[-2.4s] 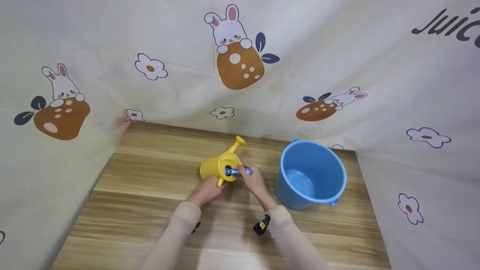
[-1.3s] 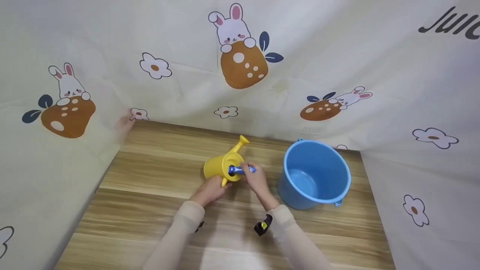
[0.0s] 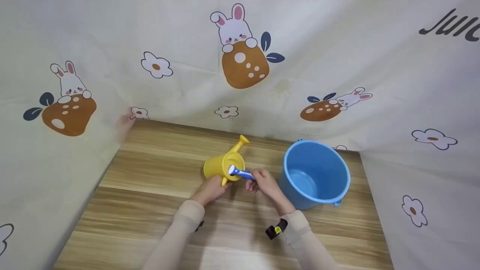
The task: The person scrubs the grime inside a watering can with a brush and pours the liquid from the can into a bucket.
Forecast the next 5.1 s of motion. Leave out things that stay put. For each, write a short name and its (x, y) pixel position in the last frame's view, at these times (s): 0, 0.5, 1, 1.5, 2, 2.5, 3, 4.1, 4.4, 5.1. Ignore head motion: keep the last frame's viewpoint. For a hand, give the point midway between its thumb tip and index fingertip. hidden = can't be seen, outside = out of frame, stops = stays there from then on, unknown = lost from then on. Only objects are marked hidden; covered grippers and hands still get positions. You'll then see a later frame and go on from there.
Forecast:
blue scrub brush: (241, 173) (238, 173) (239, 172) (235, 174) (237, 174) (236, 174) (236, 168) (235, 162) (238, 161) (239, 168)
right hand: (244, 176) (238, 176) (233, 174) (228, 176) (230, 176) (230, 176) (229, 171) (230, 166) (232, 162) (232, 171)

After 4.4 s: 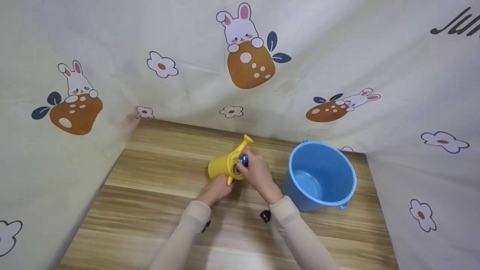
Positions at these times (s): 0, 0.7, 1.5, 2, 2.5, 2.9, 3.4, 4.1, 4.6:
blue scrub brush: (242, 161) (243, 168) (244, 165) (243, 168) (245, 170) (247, 168) (248, 168) (245, 174) (246, 171)
right hand: (237, 163) (236, 171) (238, 165) (236, 168) (235, 173) (243, 166) (242, 164) (235, 175) (238, 173)

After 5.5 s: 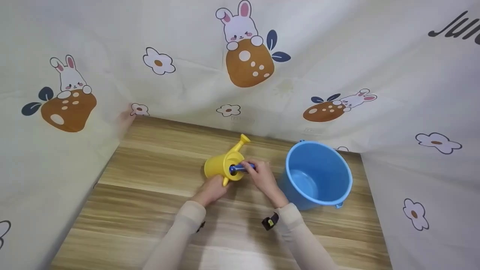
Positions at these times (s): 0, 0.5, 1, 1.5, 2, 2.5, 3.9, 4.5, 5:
right hand: (238, 165) (234, 170) (245, 165) (239, 166) (241, 166) (248, 165) (235, 178) (236, 179) (234, 175)

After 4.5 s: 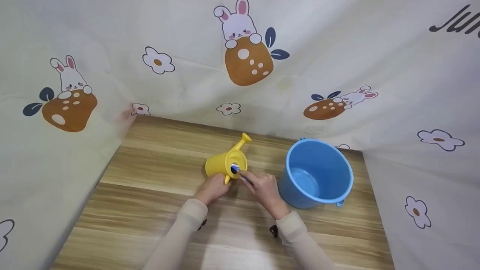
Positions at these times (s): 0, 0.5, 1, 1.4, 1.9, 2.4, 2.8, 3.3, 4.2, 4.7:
right hand: (236, 177) (234, 173) (230, 170) (230, 171) (233, 166) (231, 165) (230, 168) (232, 167) (233, 166) (238, 163)

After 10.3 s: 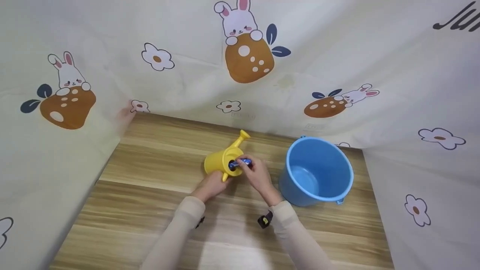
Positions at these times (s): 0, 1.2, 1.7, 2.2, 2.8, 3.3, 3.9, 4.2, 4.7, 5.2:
right hand: (234, 162) (238, 164) (241, 164) (246, 164) (238, 166) (245, 165) (237, 167) (237, 168) (238, 168) (239, 177)

